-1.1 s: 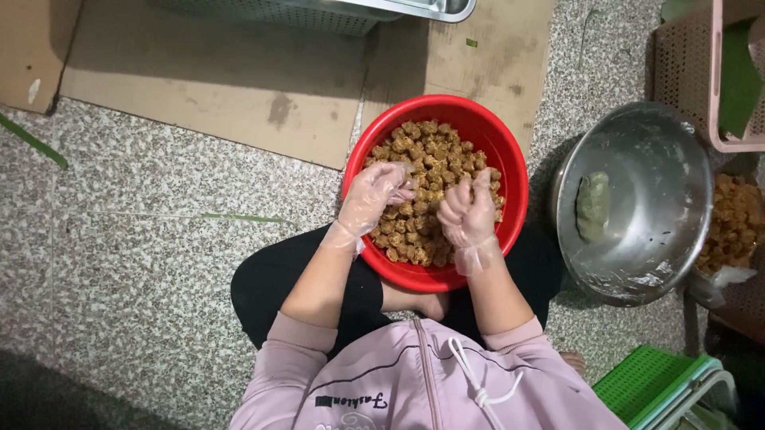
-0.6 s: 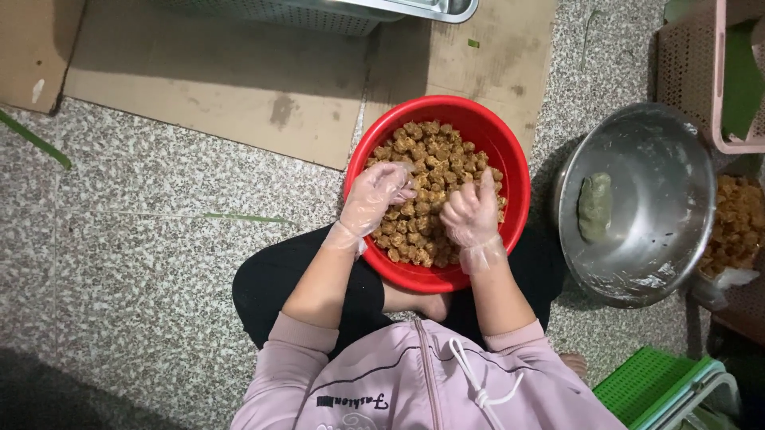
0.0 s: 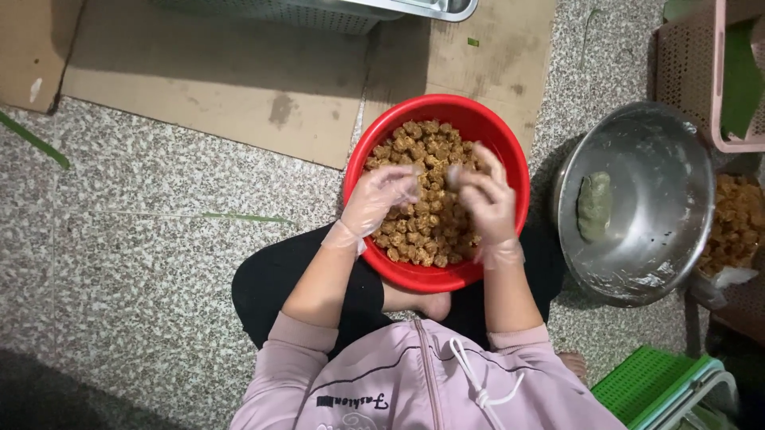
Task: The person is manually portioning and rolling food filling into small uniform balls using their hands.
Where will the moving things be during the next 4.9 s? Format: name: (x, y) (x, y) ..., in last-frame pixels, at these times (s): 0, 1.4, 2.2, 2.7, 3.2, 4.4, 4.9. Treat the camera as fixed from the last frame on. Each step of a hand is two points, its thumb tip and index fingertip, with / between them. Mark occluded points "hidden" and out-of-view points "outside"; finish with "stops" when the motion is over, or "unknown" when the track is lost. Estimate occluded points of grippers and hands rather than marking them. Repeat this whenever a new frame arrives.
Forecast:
brown filling ball: (471, 182) (481, 202) (477, 197) (484, 199) (481, 201) hidden hidden
left hand: (412, 179)/(410, 169) (367, 149)/(382, 150) (371, 149)/(382, 151) (375, 150)/(382, 152) (372, 150)/(380, 153) (357, 142)/(361, 135) (355, 144)/(367, 137)
right hand: (460, 188)/(458, 180) (505, 170)/(495, 207) (498, 171)/(488, 198) (523, 170)/(496, 199) (513, 171)/(494, 205) (365, 185)/(374, 172) (450, 178)/(442, 163)

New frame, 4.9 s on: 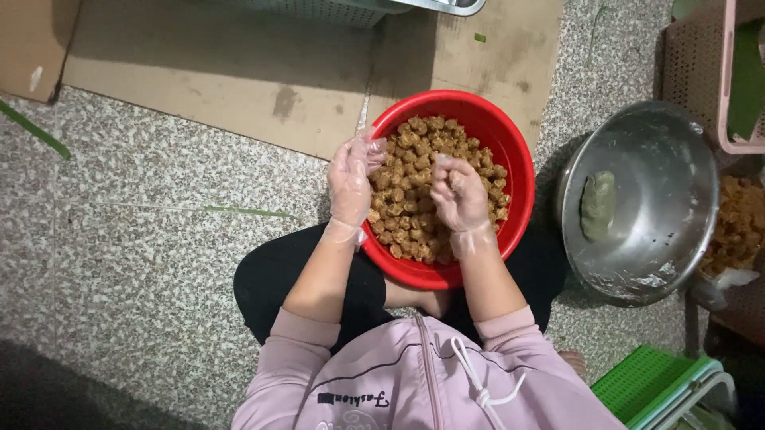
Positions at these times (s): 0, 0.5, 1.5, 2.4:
brown filling ball: (452, 182) (456, 183) (473, 184) (480, 180)
right hand: (452, 176)/(444, 160) (473, 169)/(468, 166) (494, 164)/(477, 169) (475, 166)/(472, 173)

